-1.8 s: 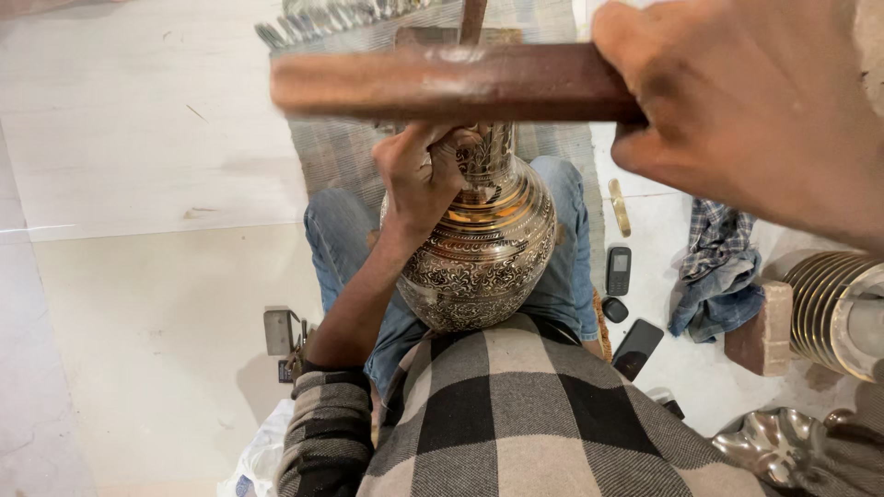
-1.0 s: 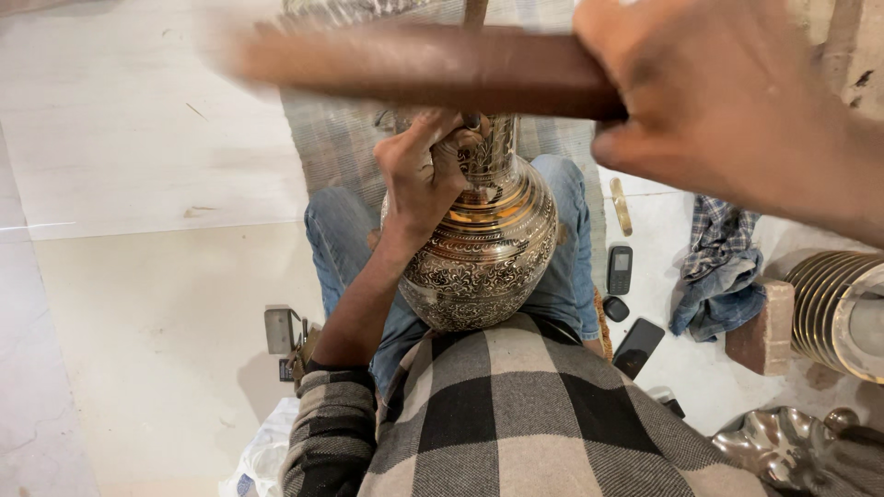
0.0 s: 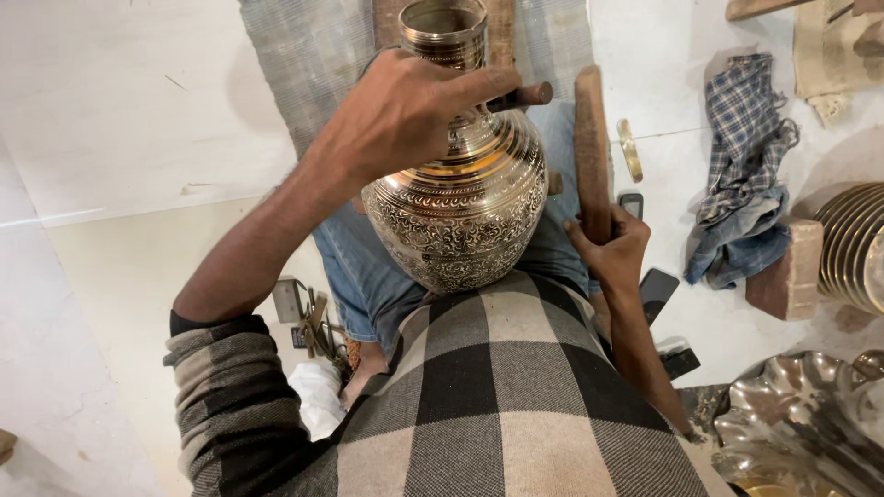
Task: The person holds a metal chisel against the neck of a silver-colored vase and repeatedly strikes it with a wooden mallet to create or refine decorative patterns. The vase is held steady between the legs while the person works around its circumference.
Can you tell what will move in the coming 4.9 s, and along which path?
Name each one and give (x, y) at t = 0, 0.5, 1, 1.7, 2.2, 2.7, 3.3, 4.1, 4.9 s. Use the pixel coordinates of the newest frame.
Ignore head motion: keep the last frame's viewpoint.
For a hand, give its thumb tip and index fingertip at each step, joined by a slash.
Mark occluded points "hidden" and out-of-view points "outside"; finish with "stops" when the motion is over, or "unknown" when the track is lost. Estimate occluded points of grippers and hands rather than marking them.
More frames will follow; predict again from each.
wooden mallet stick: (594, 173) (605, 177) (600, 206) (567, 158) (716, 141) (596, 149) (592, 158) (573, 169) (654, 111)
dark metal chisel: (508, 99) (512, 119) (503, 130) (497, 98) (492, 102) (496, 106) (498, 111) (492, 95) (484, 94)
left hand: (455, 93)/(510, 77) (469, 95)/(520, 93) (451, 92)/(518, 100) (443, 84)/(495, 75) (427, 95)/(486, 76) (441, 100)/(505, 87) (457, 98)/(514, 87) (434, 87)/(492, 61) (416, 112)/(478, 68)
right hand: (560, 216)/(579, 208) (586, 211)/(599, 209) (570, 219)/(578, 220) (552, 214)/(571, 198) (599, 175)/(607, 193) (589, 183)/(598, 184) (588, 190)/(594, 199) (578, 211)/(593, 201) (601, 165)/(610, 168)

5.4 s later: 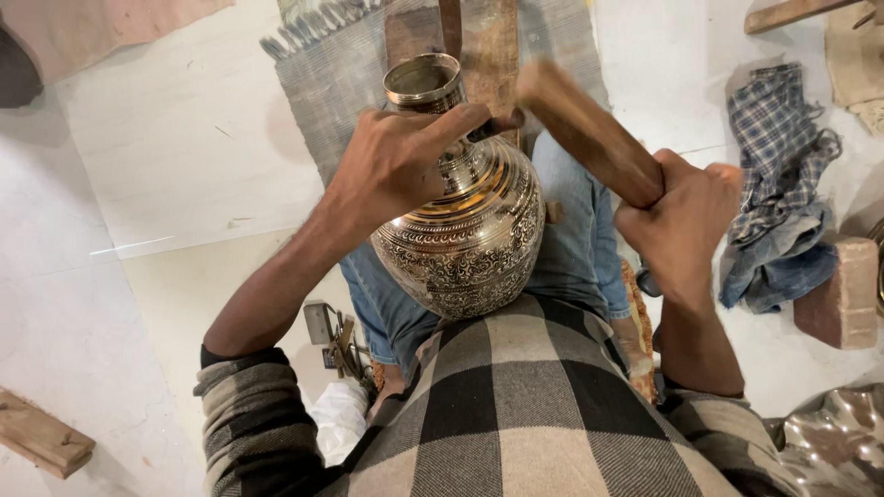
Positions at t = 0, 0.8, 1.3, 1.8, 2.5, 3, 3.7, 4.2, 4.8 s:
wooden mallet stick: (610, 149) (605, 129) (609, 108) (653, 115) (609, 149) (610, 113) (587, 115) (586, 121) (715, 75)
dark metal chisel: (489, 127) (466, 127) (475, 126) (479, 130) (475, 130) (477, 118) (469, 114) (471, 125) (457, 115)
left hand: (428, 146)/(479, 111) (417, 151)/(461, 105) (413, 162)/(464, 104) (412, 158)/(467, 109) (428, 152)/(469, 111) (418, 133)/(463, 94) (412, 163)/(451, 94) (429, 159)/(467, 103) (406, 156)/(445, 93)
right hand: (620, 196)/(629, 185) (624, 148)/(637, 146) (598, 156)/(613, 160) (609, 176)/(624, 170) (645, 174)/(646, 173) (593, 158)/(603, 153) (609, 151)/(624, 145) (623, 151)/(631, 149) (609, 111)/(630, 111)

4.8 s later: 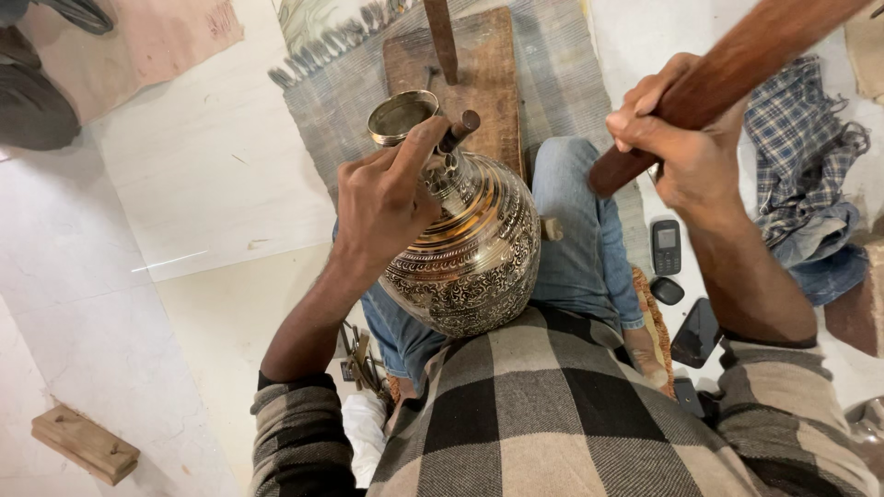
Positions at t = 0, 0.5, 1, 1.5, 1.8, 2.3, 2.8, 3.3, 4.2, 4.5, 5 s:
wooden mallet stick: (718, 80) (658, 75) (577, 113) (674, 71) (563, 109) (653, 97) (621, 151) (544, 99) (532, 40) (508, 45) (491, 50)
dark metal chisel: (456, 134) (456, 136) (458, 143) (462, 147) (464, 147) (357, 123) (447, 124) (450, 122) (456, 104) (463, 105) (452, 104)
left hand: (410, 176)/(442, 115) (411, 182)/(441, 117) (407, 181)/(442, 120) (413, 194)/(447, 125) (414, 189)/(452, 124) (395, 141)/(377, 111) (420, 138)/(428, 107) (420, 125)/(442, 99) (429, 134)/(442, 98) (422, 134)/(439, 92) (418, 132)/(432, 91)
right hand: (611, 121)/(632, 120) (609, 151)/(628, 138) (604, 147)/(619, 149) (597, 153)/(606, 150) (594, 157)/(616, 147) (593, 162)/(612, 157) (586, 233)/(601, 208) (616, 156)/(625, 122) (580, 123)/(587, 82) (566, 129)/(575, 90) (599, 92)/(609, 79)

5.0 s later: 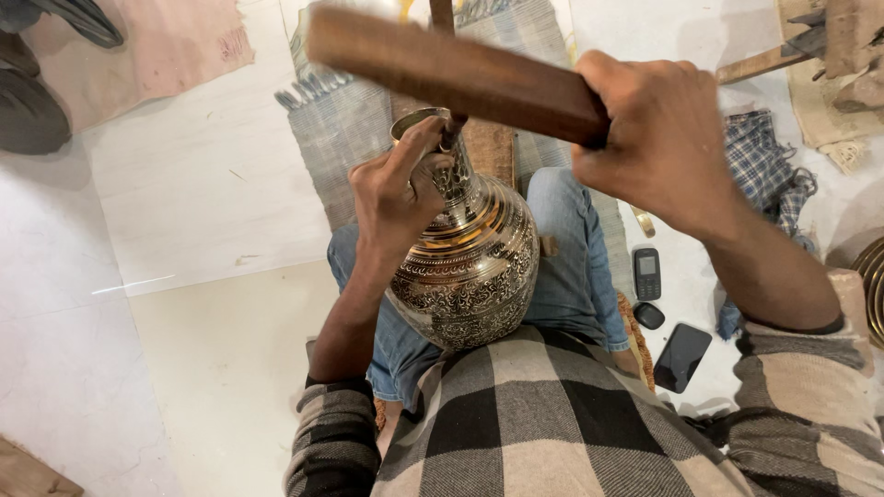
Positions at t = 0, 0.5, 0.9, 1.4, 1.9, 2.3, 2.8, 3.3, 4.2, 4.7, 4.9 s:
wooden mallet stick: (490, 86) (489, 81) (481, 89) (530, 66) (474, 102) (534, 79) (534, 76) (478, 43) (499, 40) (493, 75) (493, 72)
dark metal chisel: (452, 133) (453, 134) (451, 136) (457, 133) (453, 145) (415, 138) (455, 128) (461, 119) (463, 117) (471, 125) (471, 125)
left hand: (417, 157)/(434, 118) (414, 165)/(435, 116) (418, 165)/(438, 116) (417, 163)/(442, 119) (419, 157)/(445, 121) (419, 141)/(413, 116) (443, 139)/(443, 111) (456, 143)/(446, 105) (453, 128)/(452, 101) (453, 132)/(456, 102) (450, 135)/(458, 103)
right hand: (586, 127)/(596, 116) (569, 149)/(567, 128) (572, 134)/(576, 110) (553, 143)/(560, 117) (566, 142)/(569, 116) (555, 161)/(562, 137) (585, 141)/(594, 103) (586, 83)/(590, 43) (582, 108)/(585, 71) (604, 98)/(612, 63) (608, 89)/(618, 60)

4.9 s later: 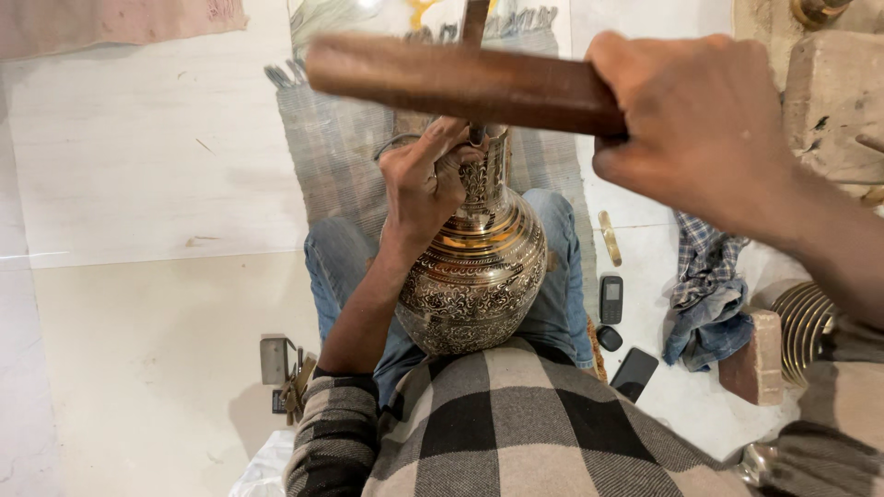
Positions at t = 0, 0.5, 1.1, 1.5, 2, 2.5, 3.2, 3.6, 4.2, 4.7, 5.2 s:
wooden mallet stick: (511, 88) (505, 49) (513, 89) (607, 252) (560, 256) (564, 265) (579, 311) (583, 301) (627, 207) (597, 146) (554, 134)
dark metal chisel: (477, 135) (482, 125) (464, 130) (343, 148) (377, 111) (386, 118) (382, 124) (399, 109) (464, 146) (477, 143) (471, 150)
left hand: (452, 142)/(469, 112) (459, 144)/(472, 113) (431, 129)/(439, 112) (379, 143)/(357, 110) (404, 108)/(394, 67) (417, 127)/(406, 81) (414, 139)/(415, 99) (421, 130)/(426, 85) (458, 143)/(465, 114) (462, 154)/(473, 126) (458, 152)/(470, 129)
right hand: (613, 125)/(629, 100) (587, 121)/(600, 89) (589, 133)/(591, 97) (555, 262)/(560, 244) (528, 251)/(514, 241) (524, 275)/(506, 263) (527, 337)/(514, 329) (523, 338)/(522, 322) (573, 282)/(597, 249) (617, 229)/(636, 163) (626, 218)/(629, 155)

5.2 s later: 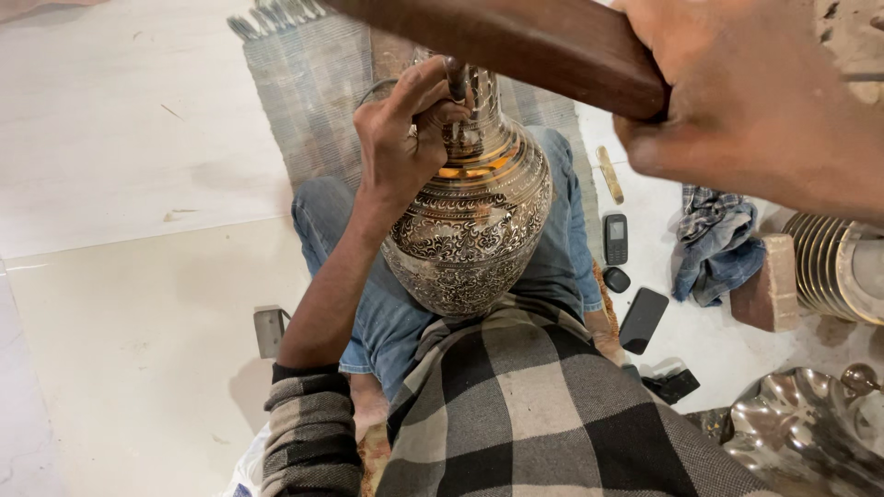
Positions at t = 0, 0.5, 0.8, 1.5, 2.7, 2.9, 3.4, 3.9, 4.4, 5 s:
wooden mallet stick: (546, 44) (515, 46) (512, 37) (517, 51) (538, 52) (537, 52) (531, 47) (565, 13) (532, 29) (545, 28)
dark metal chisel: (457, 81) (459, 91) (461, 86) (463, 96) (475, 108) (475, 105) (481, 97) (480, 86) stops
left hand: (443, 89)/(454, 52) (443, 92)/(451, 53) (438, 95)/(455, 53) (441, 92)/(460, 47) (464, 105)/(466, 73) (462, 106)/(470, 85) (445, 112)/(471, 60) (452, 97)/(473, 52) (459, 94)/(468, 58) (445, 91)/(472, 53)
right hand: (631, 130)/(629, 57) (640, 121)/(651, 67) (633, 104)/(636, 47) (638, 103)/(637, 44) (646, 93)/(659, 36) (653, 86)/(666, 27) (608, 123)/(625, 83) (646, 86)/(655, 46) (631, 88)/(635, 46) (639, 75)/(643, 24)

